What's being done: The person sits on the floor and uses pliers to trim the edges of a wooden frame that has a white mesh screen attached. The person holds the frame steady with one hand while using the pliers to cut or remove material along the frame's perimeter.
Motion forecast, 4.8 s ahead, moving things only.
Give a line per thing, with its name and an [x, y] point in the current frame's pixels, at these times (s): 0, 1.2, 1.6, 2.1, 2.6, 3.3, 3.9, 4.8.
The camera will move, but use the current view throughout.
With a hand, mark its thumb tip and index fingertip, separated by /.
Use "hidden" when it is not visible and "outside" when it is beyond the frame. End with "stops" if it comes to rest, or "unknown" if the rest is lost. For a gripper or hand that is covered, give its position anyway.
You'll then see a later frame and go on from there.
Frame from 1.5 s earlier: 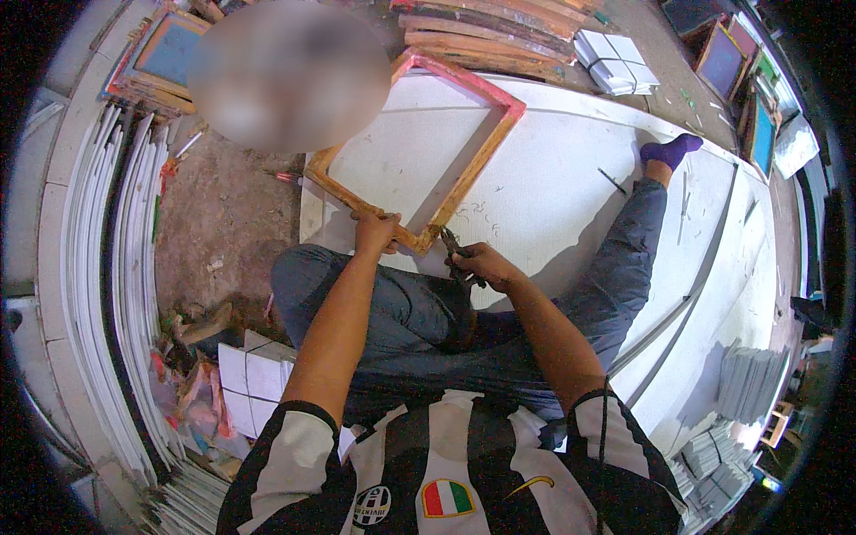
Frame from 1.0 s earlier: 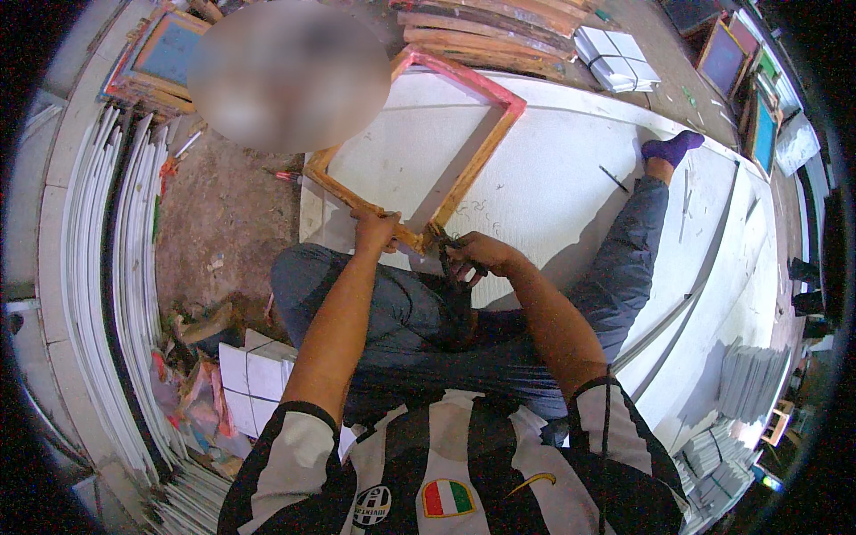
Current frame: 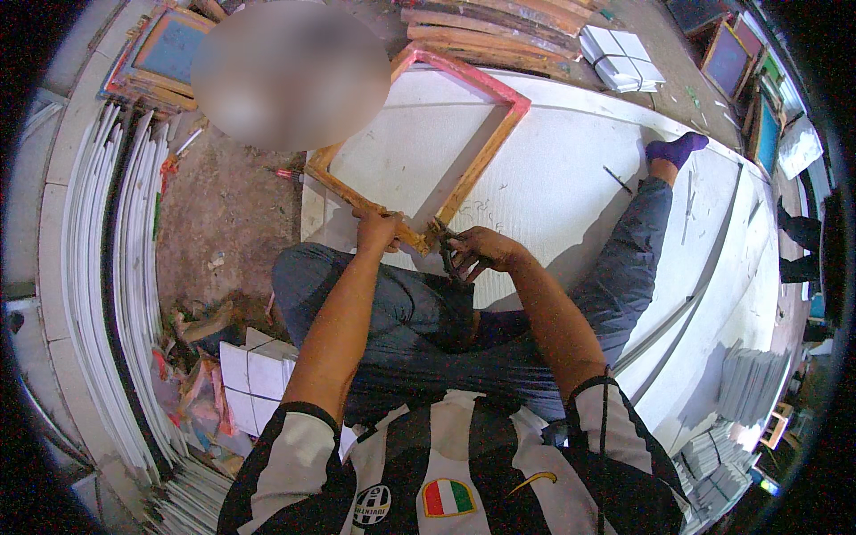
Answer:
dark metal pliers: [447, 246] [460, 246] [470, 236] [466, 235] [449, 256] [434, 252] [442, 246] [434, 252]
left hand: [400, 215]/[377, 216] [397, 211]/[384, 215] [431, 230]/[420, 221] [431, 230]/[423, 224] [417, 216]/[409, 213] [399, 198]/[387, 199] [411, 257]/[412, 228] [405, 248]/[410, 229]
right hand: [450, 241]/[448, 253] [464, 251]/[463, 259] [469, 241]/[467, 251] [467, 240]/[463, 248] [451, 259]/[448, 267] [441, 250]/[430, 268] [439, 255]/[451, 265] [437, 255]/[439, 264]

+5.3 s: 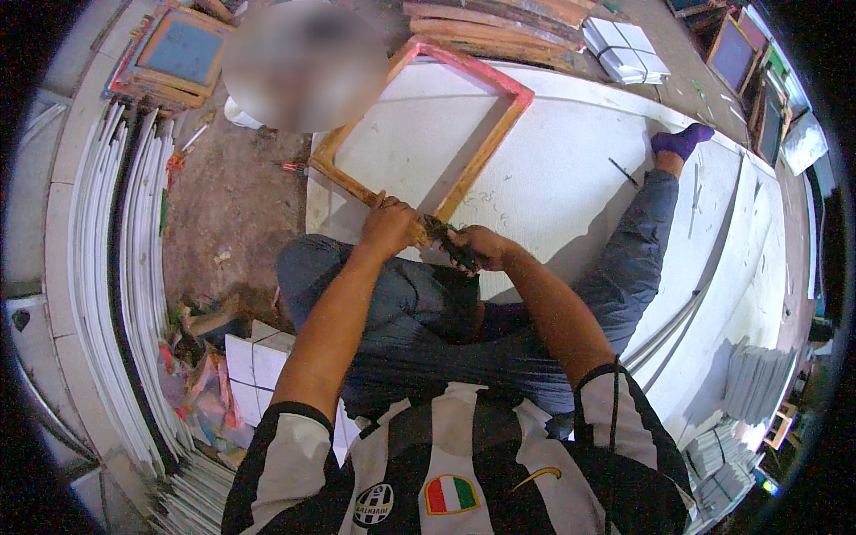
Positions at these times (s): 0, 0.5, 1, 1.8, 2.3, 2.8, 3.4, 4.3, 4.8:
dark metal pliers: [447, 241] [461, 221] [452, 244] [463, 232] [454, 248] [456, 250] [446, 255] stops
left hand: [410, 243]/[411, 220] [413, 242]/[412, 219] [414, 240]/[412, 218] [424, 232]/[416, 219] [419, 231]/[410, 226] [424, 235]/[412, 224] [404, 189]/[390, 193] [401, 218]/[392, 210] [402, 241]/[403, 211]
right hand: [445, 236]/[447, 253] [462, 236]/[472, 238] [450, 253]/[456, 255] [458, 235]/[463, 245] [454, 249]/[454, 257] [455, 253]/[454, 258] [447, 257]/[443, 263] [448, 254]/[435, 266] [445, 253]/[436, 259]

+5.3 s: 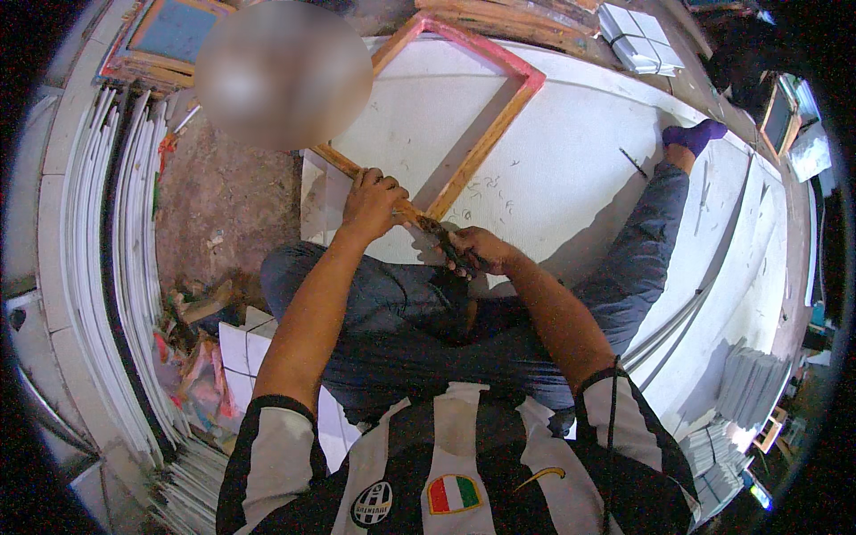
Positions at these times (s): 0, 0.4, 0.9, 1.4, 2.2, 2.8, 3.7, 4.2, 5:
wooden frame with pink edge: [427, 118] [427, 115] [427, 115] [426, 114] [431, 114] [428, 114] [426, 114] [426, 113] [393, 117]
dark metal pliers: [445, 241] [444, 233] [443, 245] [443, 236] [446, 239] [436, 231] [437, 233] [472, 229] [479, 224]
left hand: [404, 221]/[404, 197] [402, 219]/[403, 195] [403, 218]/[404, 194] [403, 219]/[404, 194] [403, 217]/[404, 194] [406, 218]/[406, 194] [404, 214]/[406, 192] [416, 212]/[414, 189] [432, 202]/[429, 189]
right hand: [447, 235]/[440, 252] [443, 246]/[456, 243] [448, 253]/[442, 254] [445, 226]/[443, 241] [442, 257]/[453, 259] [441, 221]/[440, 243] [430, 230]/[445, 244] [469, 236]/[473, 247] [475, 225]/[478, 240]

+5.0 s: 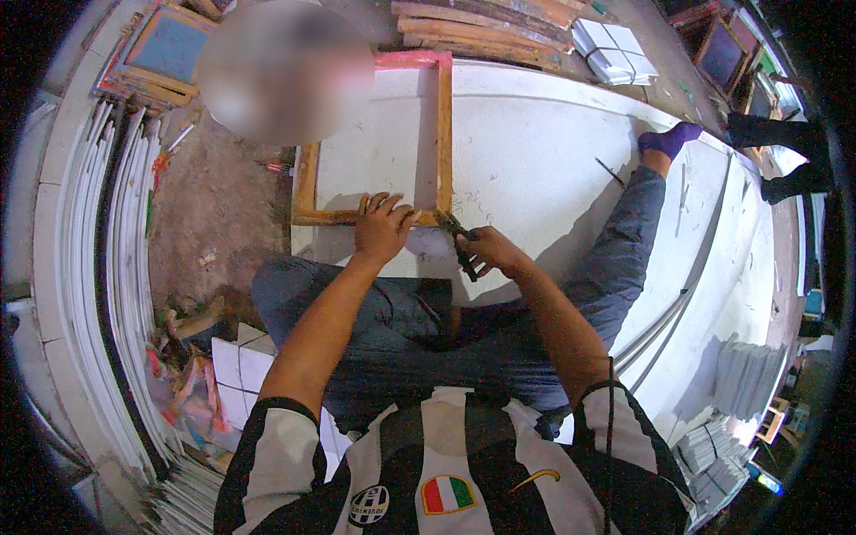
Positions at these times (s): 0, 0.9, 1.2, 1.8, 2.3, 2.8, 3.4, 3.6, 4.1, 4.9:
dark metal pliers: [460, 238] [458, 236] [445, 241] [440, 237] [442, 234] [434, 251] [433, 242] [436, 239] [445, 238] [437, 241]
left hand: [415, 218]/[411, 206] [435, 214]/[423, 208] [424, 201]/[410, 201] [409, 234]/[401, 209] [402, 226]/[405, 212] [402, 226]/[404, 213] [402, 225]/[404, 210] [403, 225]/[404, 210] [405, 222]/[405, 209] [409, 224]/[411, 209]
right hand: [456, 239]/[460, 253] [457, 236]/[453, 249] [448, 239]/[441, 251] [450, 223]/[434, 246] [434, 239]/[449, 245] [435, 248]/[430, 261] [433, 235]/[422, 249] [430, 236]/[423, 251] [452, 254]/[461, 244] [443, 232]/[424, 247]

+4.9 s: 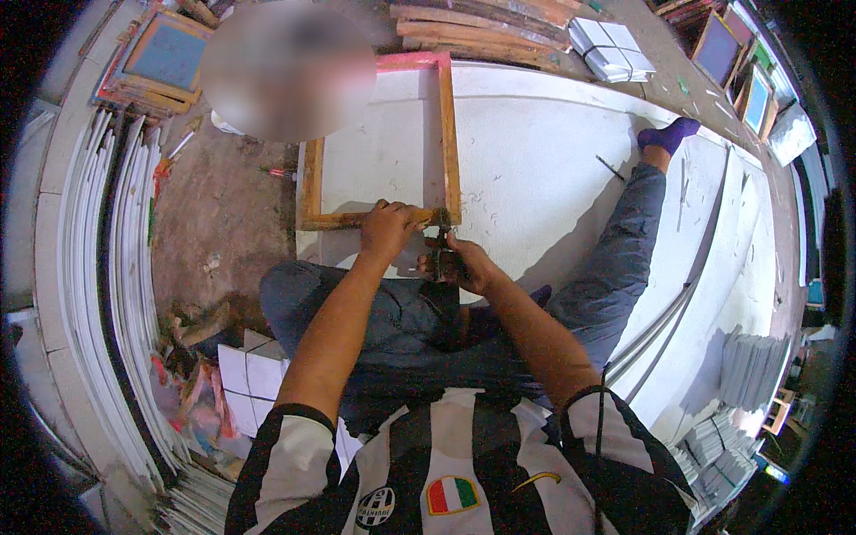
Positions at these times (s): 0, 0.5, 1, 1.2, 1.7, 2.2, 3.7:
dark metal pliers: [441, 242] [447, 237] [436, 242] [434, 239] [431, 236] [454, 229] [430, 242]
right hand: [447, 233]/[428, 248] [446, 247]/[462, 251] [446, 230]/[433, 244] [443, 227]/[426, 242] [438, 227]/[421, 242] [445, 232]/[441, 244] [444, 224]/[428, 241]

